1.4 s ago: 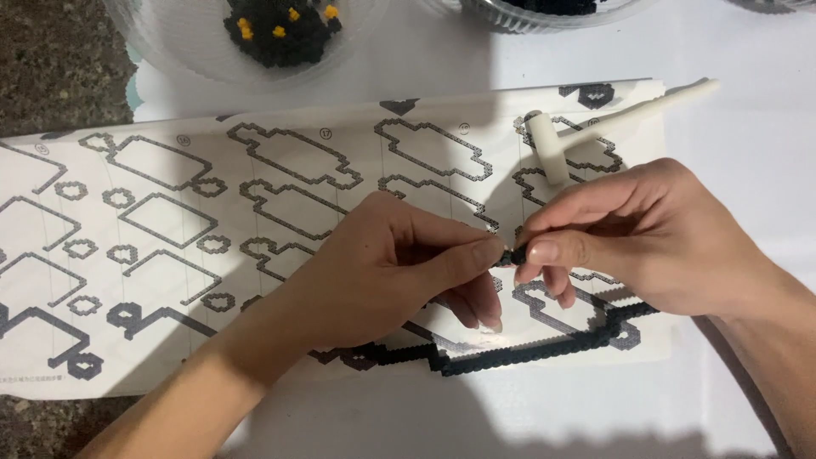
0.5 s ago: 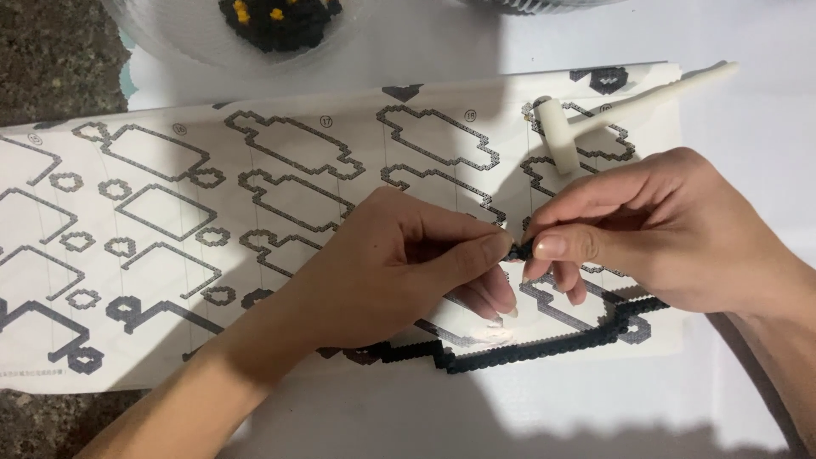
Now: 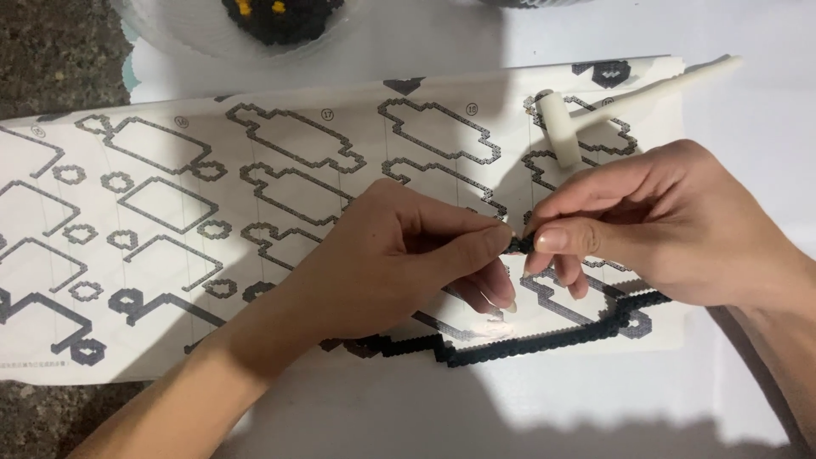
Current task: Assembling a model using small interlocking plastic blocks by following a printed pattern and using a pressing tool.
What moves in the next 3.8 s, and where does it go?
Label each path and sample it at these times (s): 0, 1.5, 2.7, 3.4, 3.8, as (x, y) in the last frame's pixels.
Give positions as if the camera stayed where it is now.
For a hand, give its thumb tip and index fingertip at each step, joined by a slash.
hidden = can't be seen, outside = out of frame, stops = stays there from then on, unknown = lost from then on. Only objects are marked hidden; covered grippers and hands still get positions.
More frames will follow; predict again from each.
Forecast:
black interlocking block frame with a yellow piece: (495, 349) (488, 360) (485, 363) (485, 360) (492, 360)
left hand: (505, 241)/(523, 273) (504, 244)/(519, 258) (500, 234)/(522, 251) stops
right hand: (543, 246)/(524, 245) (518, 247)/(507, 262) (519, 244)/(510, 253) stops

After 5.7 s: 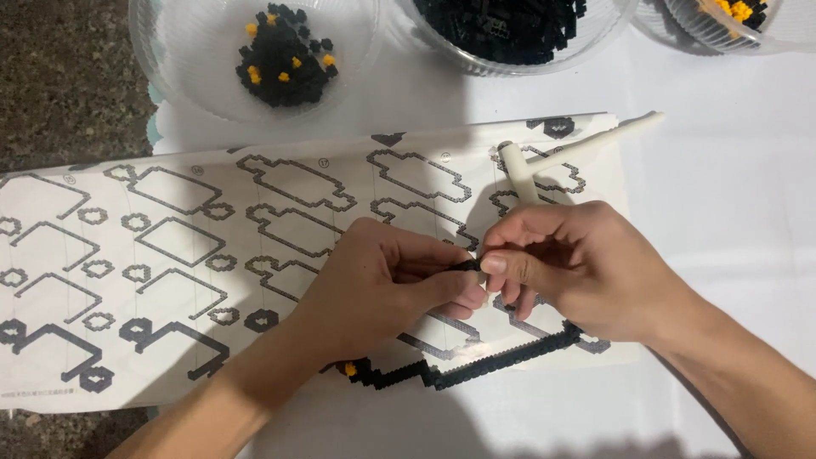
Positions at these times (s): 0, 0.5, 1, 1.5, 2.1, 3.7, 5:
black interlocking block frame with a yellow piece: (465, 370) (463, 366) (465, 376) (462, 389) (463, 385) (474, 396) (567, 361)
small white plastic mallet: (561, 154) (561, 154) (572, 163) (609, 247) (549, 243) (564, 173) (568, 171)
left hand: (480, 283)/(488, 278) (476, 287)/(478, 253) (474, 270)/(462, 268) (443, 217)/(427, 168) (449, 228)/(424, 170) (455, 295)/(440, 209) (500, 441)/(530, 411)
right hand: (485, 264)/(481, 278) (498, 264)/(491, 274) (627, 150)/(637, 148) (660, 188)/(660, 204) (615, 184)/(642, 223) (553, 237)/(580, 172) outside

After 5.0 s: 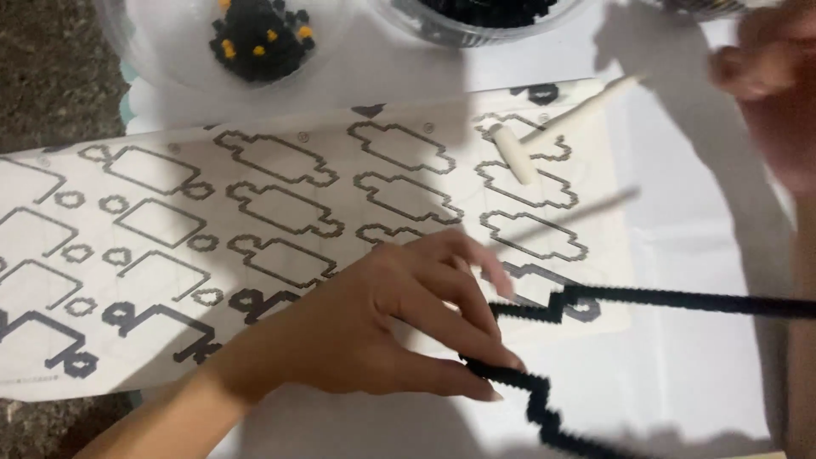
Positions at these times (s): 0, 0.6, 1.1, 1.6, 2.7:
black interlocking block frame with a yellow piece: (555, 312) (544, 371) (545, 359) (531, 313) (414, 334)
left hand: (490, 401)/(519, 368) (503, 380)/(530, 396) (486, 341)/(513, 336) (387, 152)/(484, 197) (475, 307)/(488, 256)
right hand: outside/(810, 34) (634, 152)/(633, 167) (546, 366)/(562, 365) (574, 310)/(564, 284) (505, 301)/(496, 321)

